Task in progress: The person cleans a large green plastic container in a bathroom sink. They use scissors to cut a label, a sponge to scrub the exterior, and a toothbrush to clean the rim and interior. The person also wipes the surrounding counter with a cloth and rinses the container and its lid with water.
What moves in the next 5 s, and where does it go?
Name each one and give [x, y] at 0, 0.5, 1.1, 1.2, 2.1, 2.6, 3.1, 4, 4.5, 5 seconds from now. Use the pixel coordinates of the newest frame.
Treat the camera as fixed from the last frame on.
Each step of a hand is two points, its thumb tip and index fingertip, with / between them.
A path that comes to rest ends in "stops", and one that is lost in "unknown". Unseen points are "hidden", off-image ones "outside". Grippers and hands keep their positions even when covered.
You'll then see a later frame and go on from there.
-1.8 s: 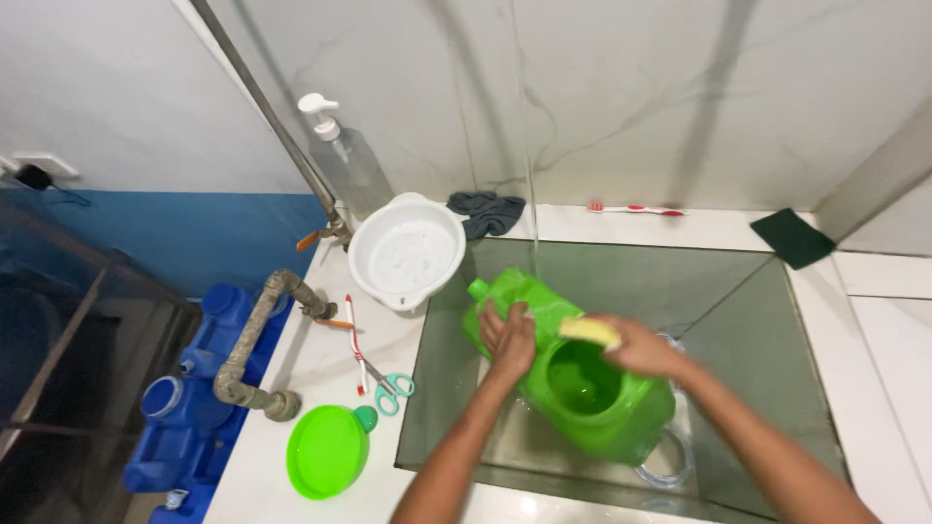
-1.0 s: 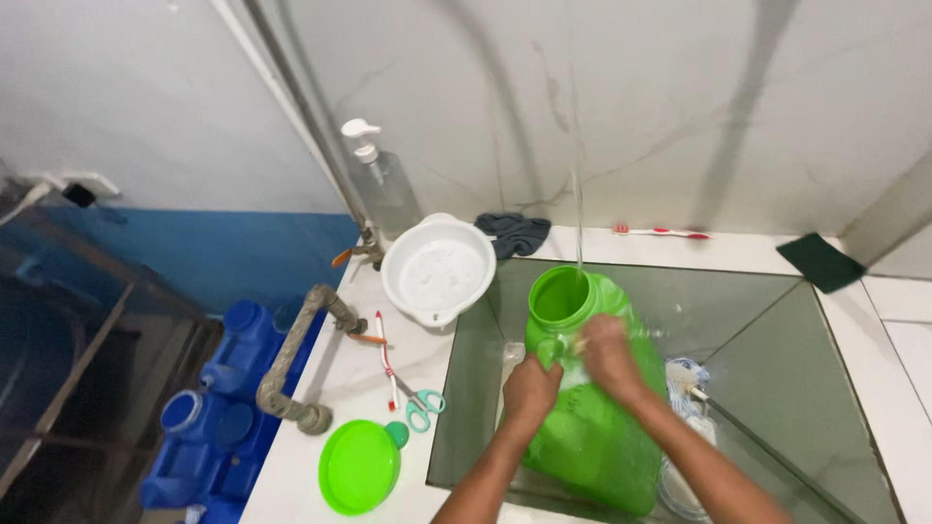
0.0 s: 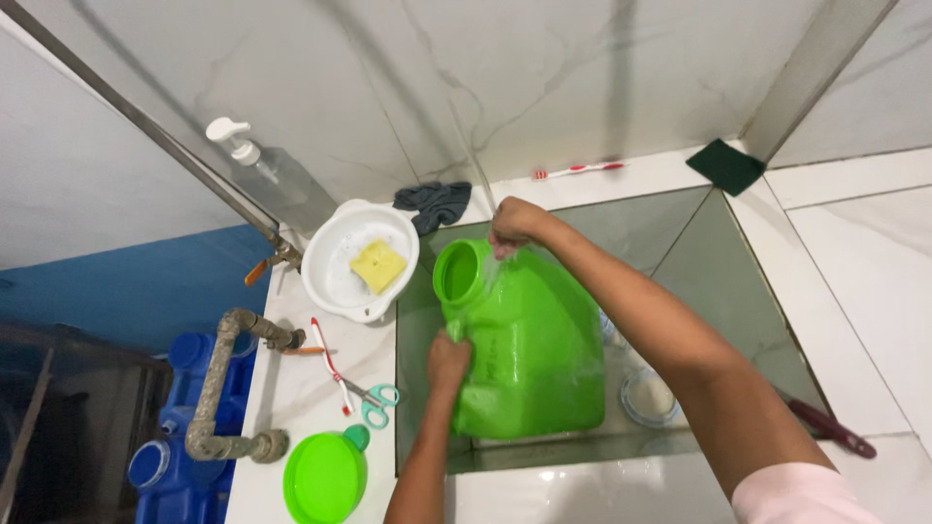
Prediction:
large green plastic container: [524, 346] [521, 346] [435, 384] [413, 390] [374, 413] [371, 411] [374, 404] [365, 398] [367, 398] [366, 389]
red and white toothbrush: [578, 169] [591, 178] [622, 321] [584, 354] [526, 323] [529, 295] [519, 283] [519, 332] [528, 347] [547, 392]
left hand: [465, 339]/[454, 333] [466, 365]/[459, 350] [329, 433]/[317, 413] [292, 454]/[282, 434] [211, 496]/[207, 492] [210, 495]/[202, 497] [208, 504]/[210, 489] [203, 493]/[202, 484] [208, 492]/[206, 492] [207, 489]/[210, 474]
right hand: [497, 238]/[496, 247] [586, 183]/[587, 171] [635, 338]/[626, 333] [594, 362]/[582, 349] [535, 310]/[538, 311] [528, 302]/[534, 306] [517, 289]/[531, 293] [522, 335]/[535, 340] [539, 351]/[544, 356] [552, 392]/[561, 395]

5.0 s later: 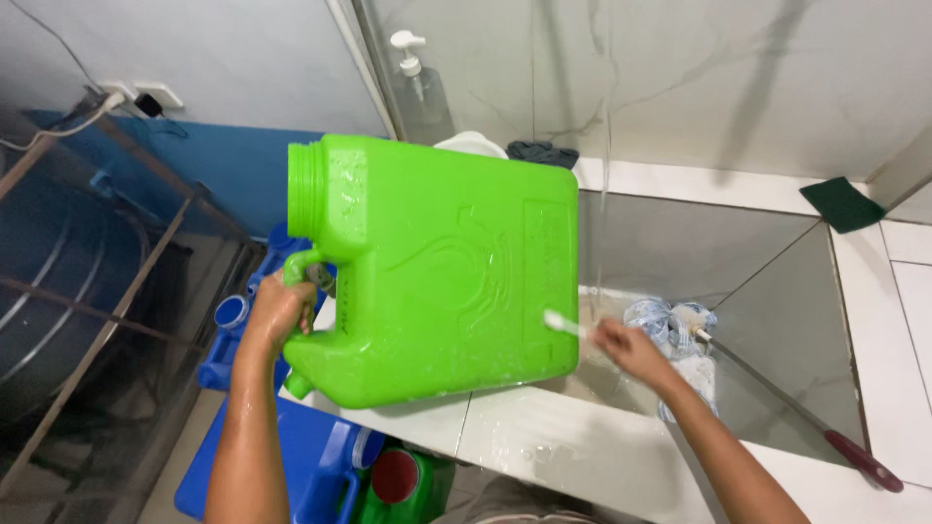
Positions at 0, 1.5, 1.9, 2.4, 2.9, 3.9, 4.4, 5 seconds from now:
large green plastic container: [440, 269] [448, 268] [441, 266] [437, 264] [439, 267] [439, 274] [445, 260] [534, 381]
red and white toothbrush: [585, 333] [536, 308] [520, 334] [509, 339] [515, 332] [590, 360] [587, 319] [735, 299]
left hand: [310, 293]/[314, 285] [318, 281]/[322, 276] [317, 288]/[322, 281] [319, 289]/[324, 283] [322, 289]/[327, 281] [315, 292]/[322, 283] [327, 288]/[331, 276] [452, 389]/[455, 372]
right hand: [590, 338]/[597, 345] [546, 299]/[554, 303] [527, 328]/[529, 342] [520, 335]/[517, 358] [527, 332]/[521, 353] [589, 347]/[591, 345] [600, 322]/[599, 333] [748, 317]/[738, 308]

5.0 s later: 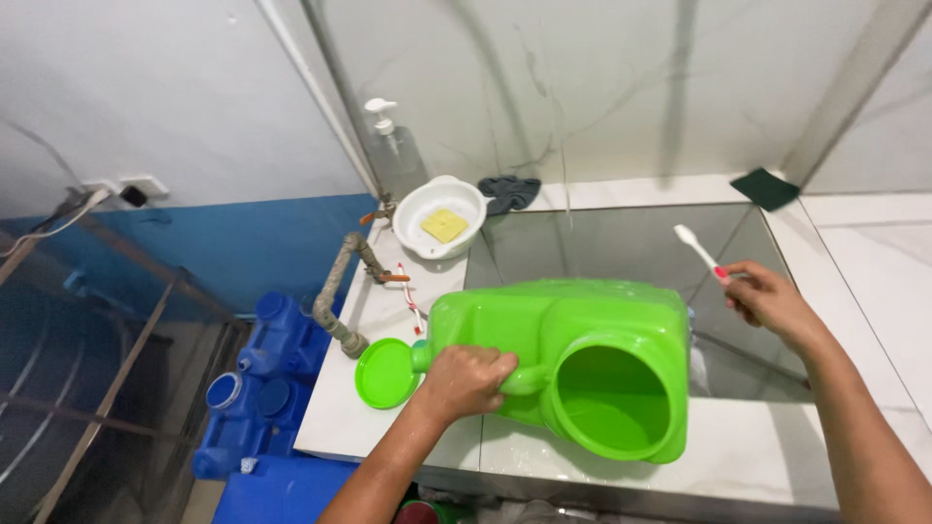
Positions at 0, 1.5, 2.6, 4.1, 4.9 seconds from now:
large green plastic container: [568, 361] [546, 356] [600, 296] [571, 322] [493, 297]
red and white toothbrush: [717, 268] [665, 276] [670, 187] stops
teal-handled scissors: hidden hidden [439, 319] [542, 256] [702, 253]
left hand: [495, 384]/[497, 366] [448, 424]/[451, 410] [563, 287]/[543, 290] [539, 314]/[533, 293] [376, 252]/[369, 245]
right hand: [730, 283]/[719, 279] [681, 305]/[649, 281] [561, 189]/[560, 196] [560, 267]/[561, 256] [708, 275]/[698, 252]

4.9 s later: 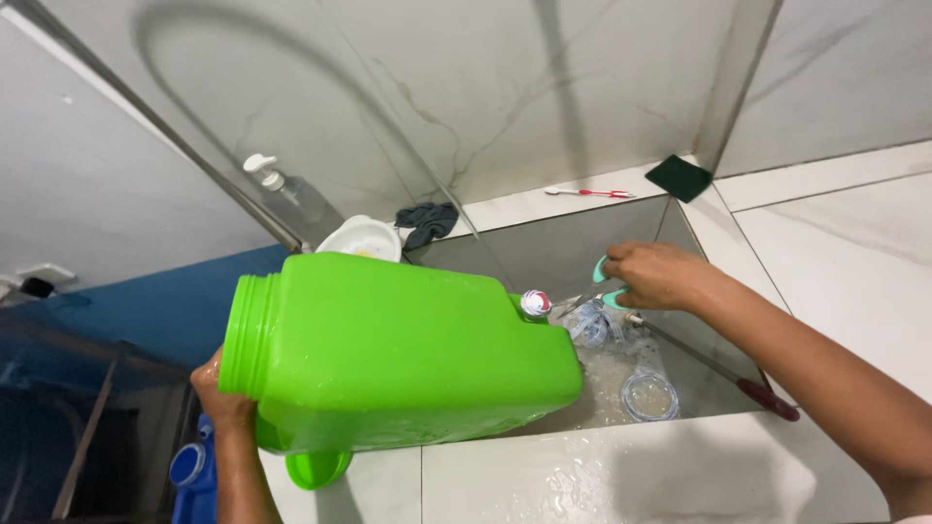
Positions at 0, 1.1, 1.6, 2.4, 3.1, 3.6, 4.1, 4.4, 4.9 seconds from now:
large green plastic container: [405, 357] [411, 347] [407, 346] [409, 349] [410, 364] [411, 368] [420, 366] [427, 363] [429, 365]
teal-handled scissors: [600, 290] [583, 278] [579, 266] [561, 305] [598, 322] [592, 318] [608, 325] [578, 290] [565, 286]
left hand: [253, 341]/[247, 332] [269, 335]/[260, 333] [263, 334]/[253, 321] [267, 333]/[252, 313] [253, 358]/[251, 361] [255, 364]/[250, 358] [263, 362]/[257, 364] [278, 370]/[269, 380] [287, 375]/[274, 382]
right hand: [620, 302]/[609, 276] [611, 275]/[604, 265] [599, 266]/[581, 254] [585, 277]/[583, 269] [618, 339]/[621, 313] [614, 326]/[621, 308] [621, 336]/[627, 320] [568, 311]/[572, 296] [563, 305]/[570, 296]

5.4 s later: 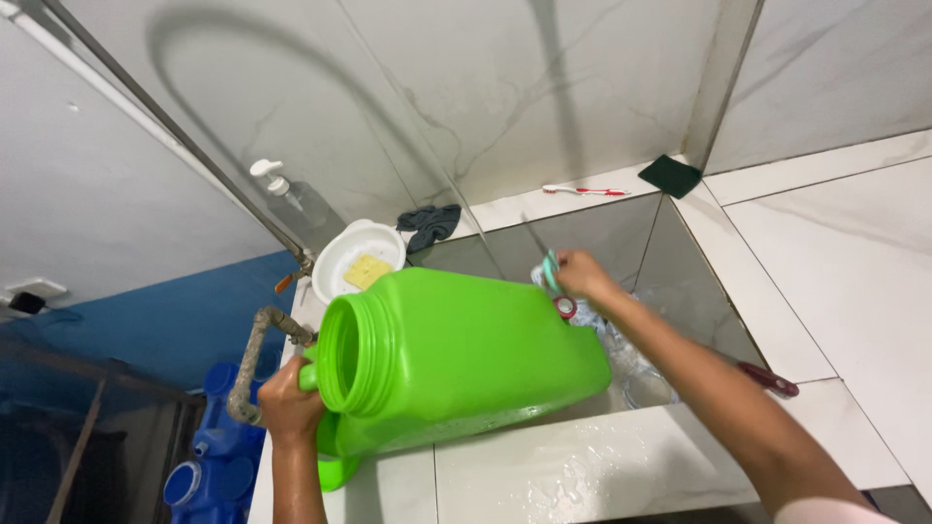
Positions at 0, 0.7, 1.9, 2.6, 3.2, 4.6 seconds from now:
large green plastic container: [454, 361] [424, 353] [540, 323] [433, 344] [450, 343] [529, 324]
teal-handled scissors: [548, 266] [774, 266] [764, 262] stops
dark green scouring pad: [670, 175] [670, 175] [690, 186] hidden hidden [657, 176]
left hand: [325, 367]/[309, 370] [292, 395]/[285, 398] [440, 366]/[427, 322] [346, 420]/[326, 387] [352, 414]/[341, 382] [497, 317]/[472, 297]
right hand: [555, 272]/[553, 272] [691, 219]/[697, 214] [681, 217]/[690, 181] [520, 278]/[497, 300] [531, 275]/[512, 294] [479, 216]/[481, 221]

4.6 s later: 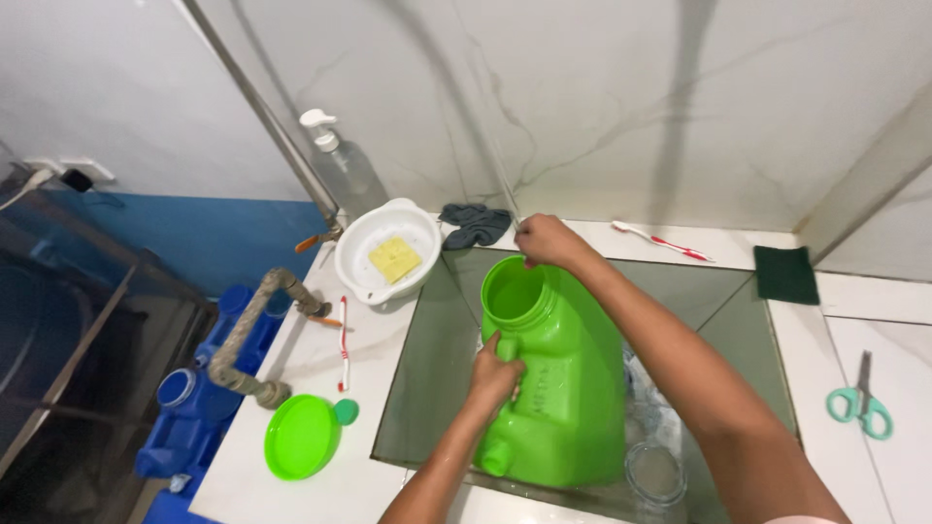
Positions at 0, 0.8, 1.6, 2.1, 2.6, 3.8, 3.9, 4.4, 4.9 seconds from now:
large green plastic container: [553, 381] [582, 355] [489, 407] [527, 359] [557, 373] [404, 321] [389, 301] [617, 344] [659, 325]
left hand: [520, 364]/[499, 329] [568, 326]/[555, 302] [433, 388]/[421, 387] [462, 366]/[452, 349] [521, 351]/[519, 352] [257, 458]/[300, 434] [213, 448]/[262, 419] [644, 275]/[612, 200] [447, 292]/[440, 273]
right hand: [533, 242]/[533, 248] [528, 238]/[522, 249] [519, 249]/[516, 259] [523, 237]/[518, 246] [534, 337]/[518, 297] [458, 149]/[479, 135] [499, 135]/[515, 144] [571, 246]/[574, 249] [664, 301]/[674, 283]

